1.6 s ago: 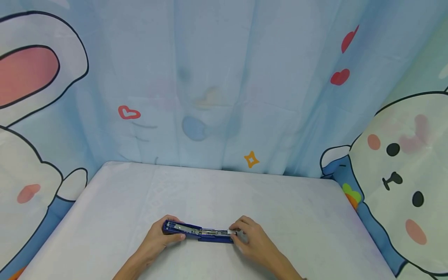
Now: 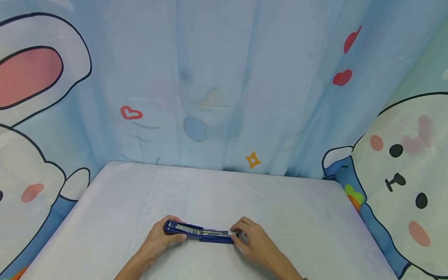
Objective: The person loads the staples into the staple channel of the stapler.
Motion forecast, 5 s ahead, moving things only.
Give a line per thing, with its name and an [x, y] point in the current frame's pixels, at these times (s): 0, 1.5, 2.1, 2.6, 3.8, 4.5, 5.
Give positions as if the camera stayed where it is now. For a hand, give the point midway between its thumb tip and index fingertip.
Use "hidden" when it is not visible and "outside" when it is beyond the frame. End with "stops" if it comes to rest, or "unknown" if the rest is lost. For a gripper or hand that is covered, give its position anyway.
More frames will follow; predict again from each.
left hand: [199, 227] [199, 227] [198, 227] [198, 226] [201, 224] [206, 223] [211, 223]

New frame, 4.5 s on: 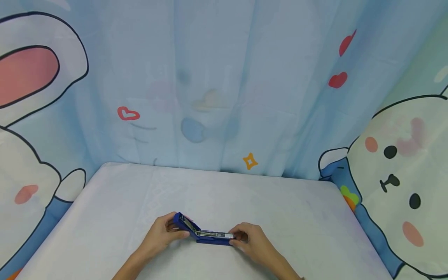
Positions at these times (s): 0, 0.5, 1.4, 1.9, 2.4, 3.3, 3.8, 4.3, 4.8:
blue stapler: [202, 233] [207, 234] [210, 234] [211, 233] [213, 233] [215, 233] stops
left hand: [203, 224] [208, 224] [214, 222] [216, 222] [221, 223] [228, 226] [230, 228] stops

